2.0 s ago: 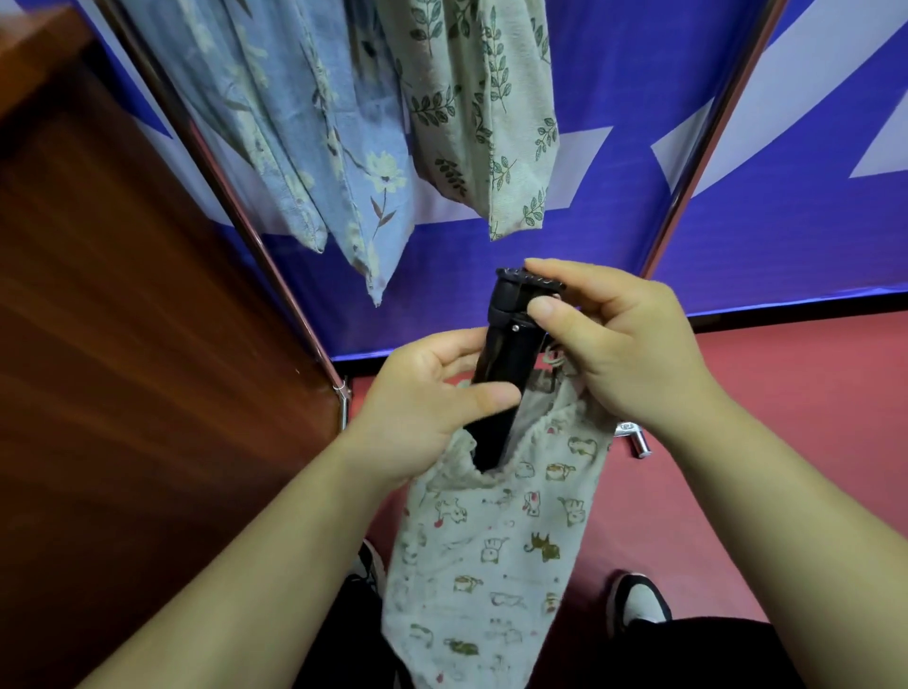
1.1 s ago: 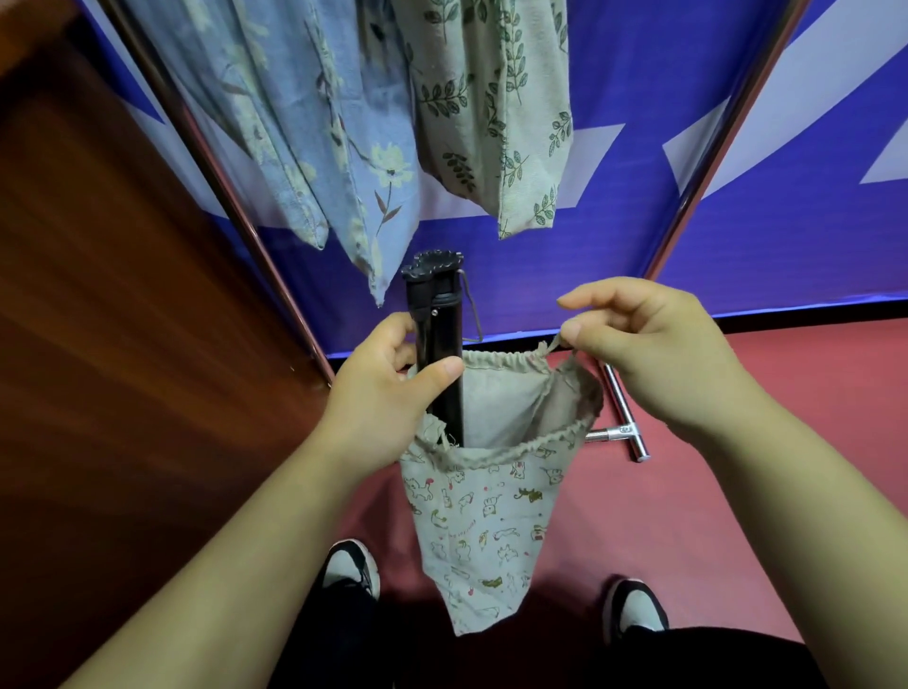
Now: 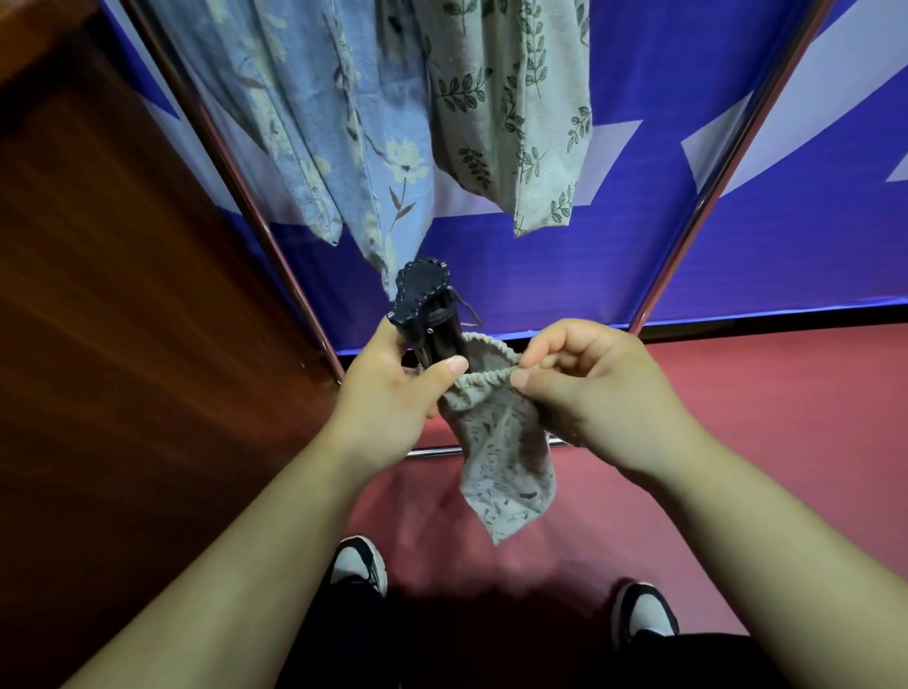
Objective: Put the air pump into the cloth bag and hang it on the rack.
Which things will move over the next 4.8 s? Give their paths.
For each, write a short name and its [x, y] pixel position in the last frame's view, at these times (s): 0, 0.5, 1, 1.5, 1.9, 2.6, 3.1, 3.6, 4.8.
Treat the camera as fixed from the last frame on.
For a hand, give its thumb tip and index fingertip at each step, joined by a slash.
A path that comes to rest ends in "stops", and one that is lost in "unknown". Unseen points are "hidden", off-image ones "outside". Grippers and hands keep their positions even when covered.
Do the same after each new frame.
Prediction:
black air pump: [434, 324] [442, 329] [445, 347] [468, 379] [493, 410] [540, 425] [484, 417] [658, 38] hidden
animal-print drawstring bag: [501, 440] [514, 438] [543, 474] [559, 456] [617, 491] [547, 396] [533, 463] [719, 264] outside
left hand: [456, 355]/[439, 337] [463, 368]/[469, 342] [479, 380]/[490, 348] [455, 337]/[489, 349] [489, 376]/[518, 364] [529, 400]/[538, 390] [519, 361]/[512, 381] outside unknown
right hand: [510, 380]/[526, 374] [535, 363]/[551, 359] [524, 364]/[538, 359] [521, 373]/[534, 367] [520, 374]/[532, 369] [525, 350]/[534, 341] [548, 372]/[573, 353] outside unknown

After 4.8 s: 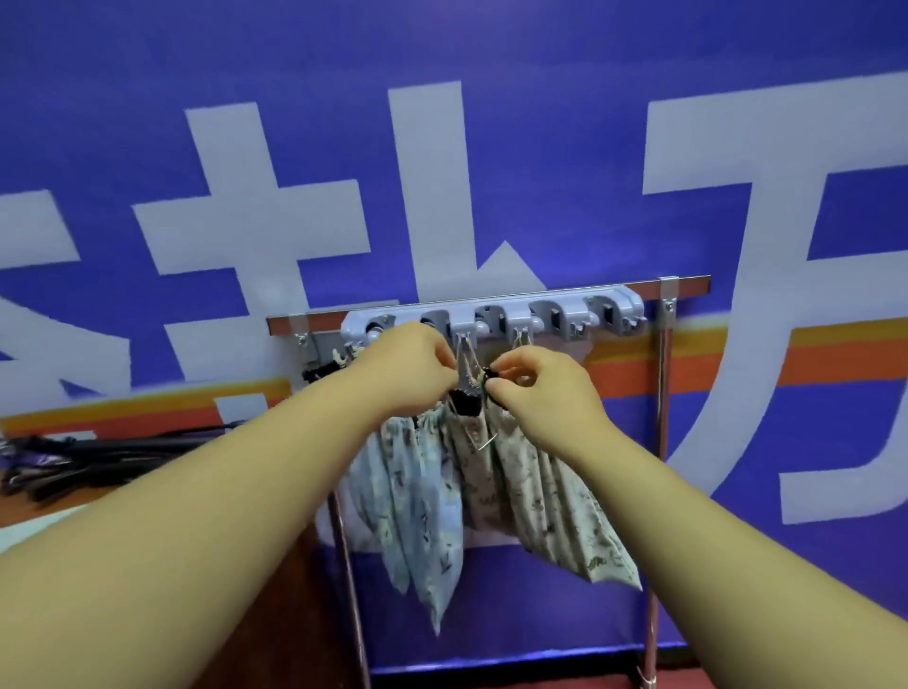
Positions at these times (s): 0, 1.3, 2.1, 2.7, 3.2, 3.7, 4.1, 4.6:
animal-print drawstring bag: [560, 504] [537, 498] stops
black air pump: [113, 472] [113, 472] [113, 472] [113, 472] [113, 472] [113, 472] [132, 476] [142, 477]
small metal inflation needle: hidden outside outside [128, 472] hidden hidden hidden hidden
left hand: [444, 372]/[451, 387] outside outside [41, 552]/[52, 550] [43, 557]/[47, 558] [44, 564]/[42, 564] [44, 562]/[47, 562] [49, 571]/[73, 550]
right hand: [491, 379]/[491, 370] outside outside [142, 486]/[106, 474] [86, 495]/[83, 497] [88, 500]/[88, 511] [134, 472]/[152, 455] [154, 483]/[160, 467]

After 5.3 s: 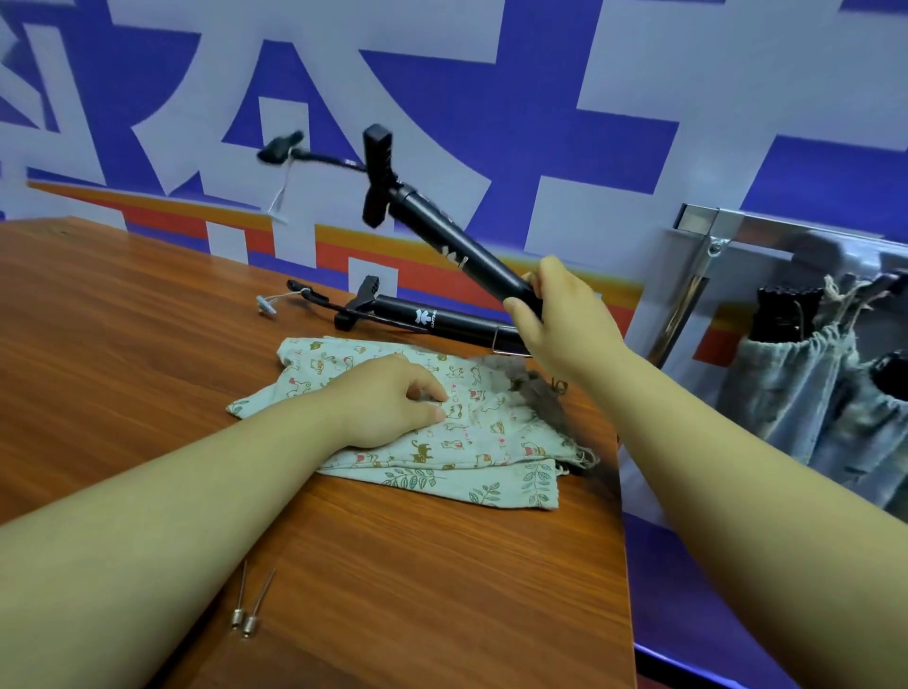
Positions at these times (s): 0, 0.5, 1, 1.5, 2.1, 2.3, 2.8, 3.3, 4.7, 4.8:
black air pump: [475, 263] [569, 294] [635, 333] [827, 243] outside outside outside outside outside outside
animal-print drawstring bag: [451, 409] [486, 425] [491, 411] [640, 302] hidden outside outside outside outside outside
left hand: [445, 407]/[449, 393] [527, 394]/[516, 385] [526, 381]/[515, 397] [636, 165]/[668, 150] outside outside outside outside outside outside
right hand: [509, 298]/[533, 298] [597, 348]/[633, 361] [669, 381]/[710, 400] [887, 304]/outside outside outside outside outside outside outside

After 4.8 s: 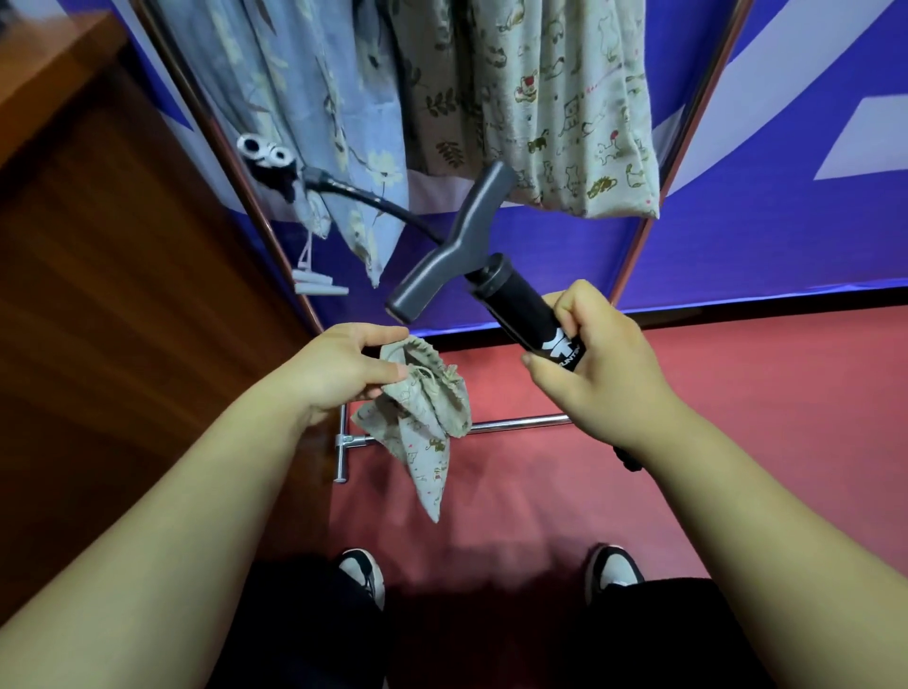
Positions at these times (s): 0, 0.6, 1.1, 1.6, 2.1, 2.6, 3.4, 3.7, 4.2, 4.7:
black air pump: [553, 341] [599, 370] [617, 377] [628, 385] [626, 386] [631, 397] [654, 398] [663, 390] [662, 389] [627, 397]
animal-print drawstring bag: [420, 412] [404, 404] [379, 409] [396, 409] [400, 401] [391, 415] [420, 439] [407, 401] [428, 417] [410, 424]
left hand: [401, 374]/[409, 340] [379, 374]/[366, 337] [366, 386]/[374, 356] [366, 384]/[377, 337] [369, 383]/[379, 333] [389, 407]/[402, 351] [376, 397]/[401, 404] [381, 387]/[396, 339] [436, 423]/[419, 341] [445, 404]/[462, 351]
right hand: [531, 360]/[572, 338] [552, 378]/[576, 358] [558, 386]/[578, 364] [572, 390]/[587, 369] [574, 399]/[591, 375] [582, 393]/[570, 383] [592, 381]/[576, 366] [599, 375]/[584, 360] [594, 379]/[573, 369] [549, 392]/[557, 372]

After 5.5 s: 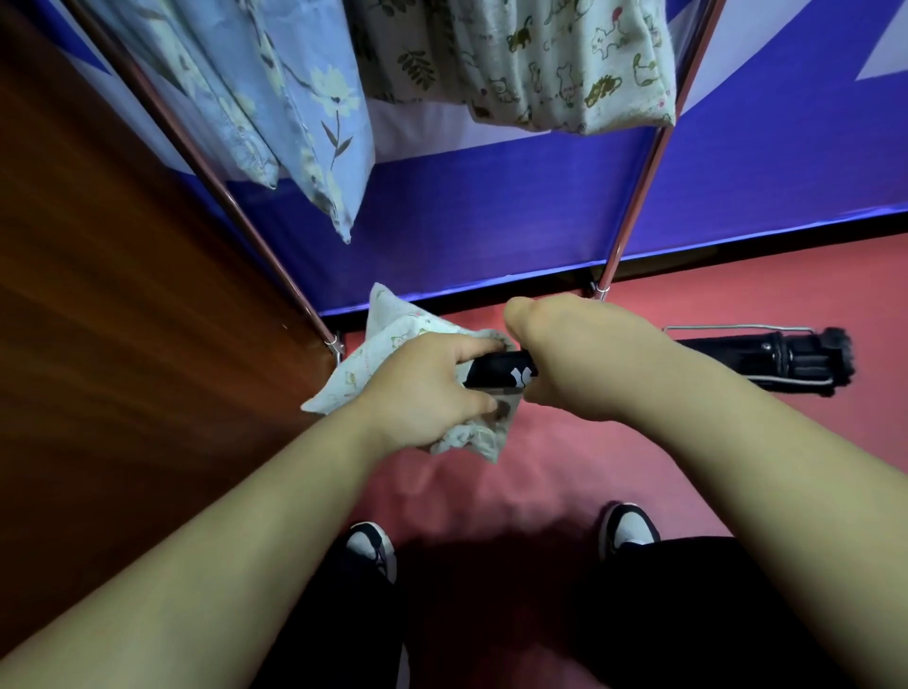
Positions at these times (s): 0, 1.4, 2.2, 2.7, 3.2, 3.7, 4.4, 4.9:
black air pump: [617, 364] [433, 146] [512, 237] [487, 299] [477, 290] [437, 281] [421, 270] [409, 262]
animal-print drawstring bag: [404, 362] [496, 367] [483, 411] [470, 421] [437, 390] [460, 400] [465, 389] [464, 385]
left hand: [489, 405]/[518, 354] [461, 320]/[473, 285] [472, 372]/[489, 341] [477, 362]/[488, 305] [477, 338]/[458, 262] [460, 313]/[467, 279] [446, 299]/[453, 252] [439, 287]/[440, 251]
right hand: [525, 364]/[535, 337] [520, 273]/[547, 209] [540, 181]/[606, 63] [508, 262]/[511, 206] [496, 287]/[488, 244] [487, 300]/[513, 239] [496, 276]/[499, 240] [510, 241]/[514, 224]

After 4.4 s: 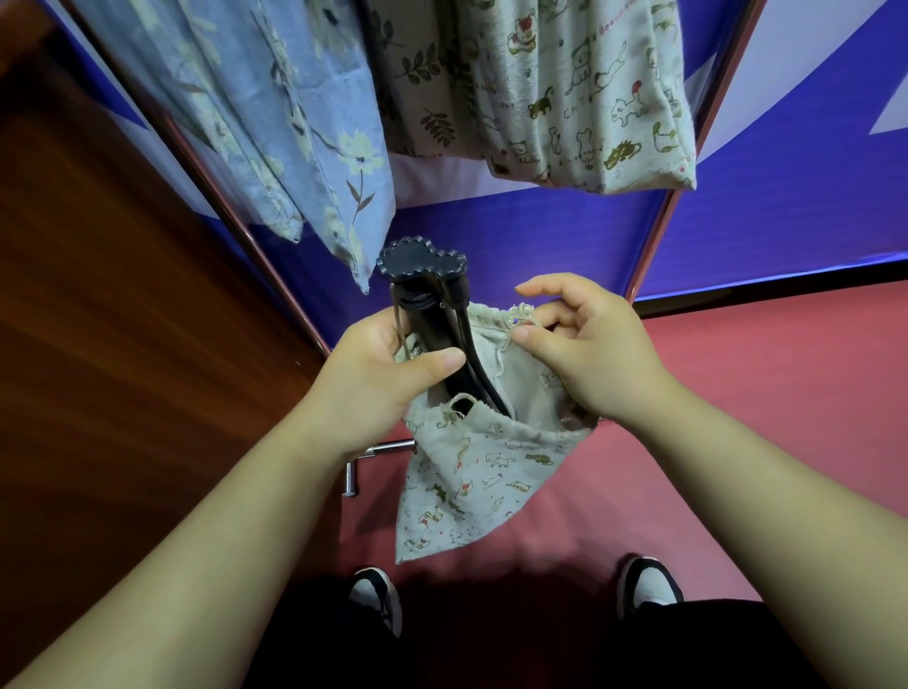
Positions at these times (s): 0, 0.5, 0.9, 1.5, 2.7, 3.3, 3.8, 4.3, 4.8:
black air pump: [440, 327] [428, 319] [423, 312] [409, 298] [433, 336] [455, 336] [466, 355] [460, 363] [448, 389]
animal-print drawstring bag: [482, 448] [482, 445] [463, 459] [462, 461] [488, 455] [476, 443] [492, 442] [544, 425] [518, 472]
left hand: [464, 356]/[473, 311] [458, 344]/[459, 307] [446, 339]/[454, 313] [440, 318]/[441, 301] [448, 400]/[470, 354] [447, 394]/[470, 344] [448, 327]/[469, 346] [505, 383]/[497, 342] [495, 394]/[483, 399]
right hand: [514, 330]/[518, 294] [529, 298]/[534, 282] [493, 379]/[487, 369] [461, 402]/[459, 381] [484, 365]/[439, 282] [509, 354]/[470, 305] [505, 352]/[479, 331] [499, 347]/[497, 329] [523, 382]/[524, 367]

